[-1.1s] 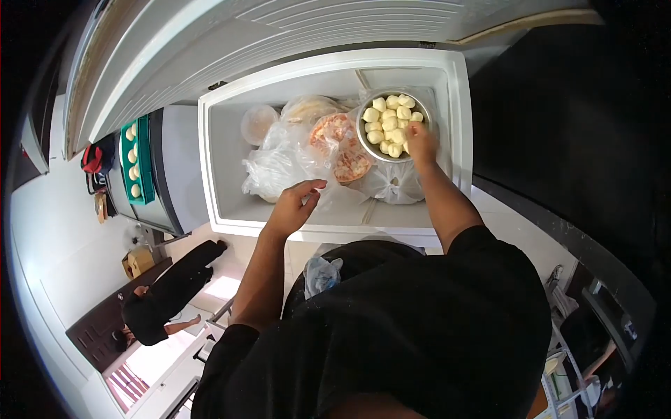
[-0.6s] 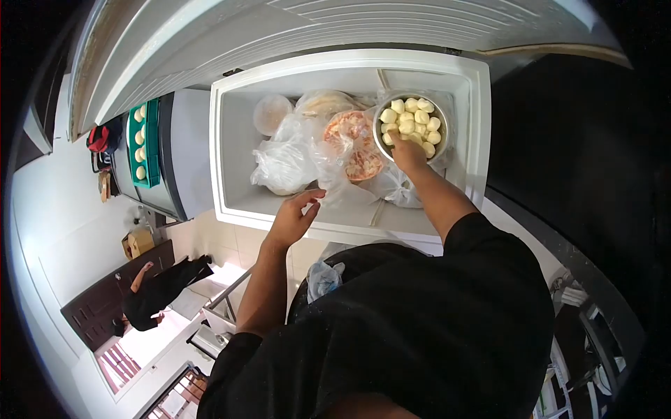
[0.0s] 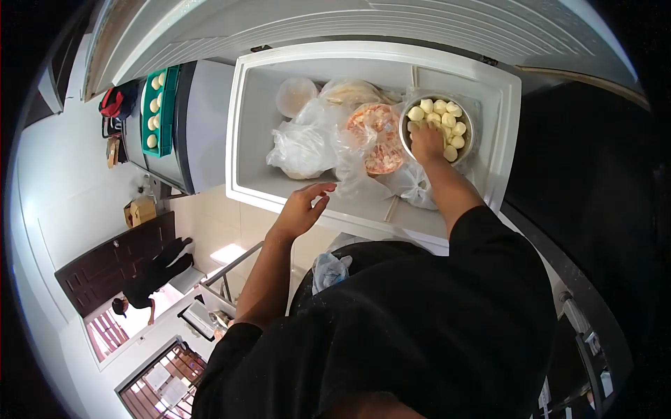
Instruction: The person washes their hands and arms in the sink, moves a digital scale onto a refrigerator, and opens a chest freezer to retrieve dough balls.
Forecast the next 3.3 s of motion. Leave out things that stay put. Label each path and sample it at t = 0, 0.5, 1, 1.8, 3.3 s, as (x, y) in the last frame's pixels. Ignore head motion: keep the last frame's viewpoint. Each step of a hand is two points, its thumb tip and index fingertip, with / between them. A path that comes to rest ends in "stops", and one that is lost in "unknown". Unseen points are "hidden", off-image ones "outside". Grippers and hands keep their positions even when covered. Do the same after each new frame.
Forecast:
left hand: (327, 200)/(334, 186) (330, 202)/(338, 188) (335, 204)/(344, 192) (328, 205)/(336, 193) (256, 167)/(258, 156)
right hand: (415, 135)/(415, 131) (420, 135)/(420, 132) (458, 131)/(461, 127) (411, 141)/(413, 141) (429, 98)/(413, 114)

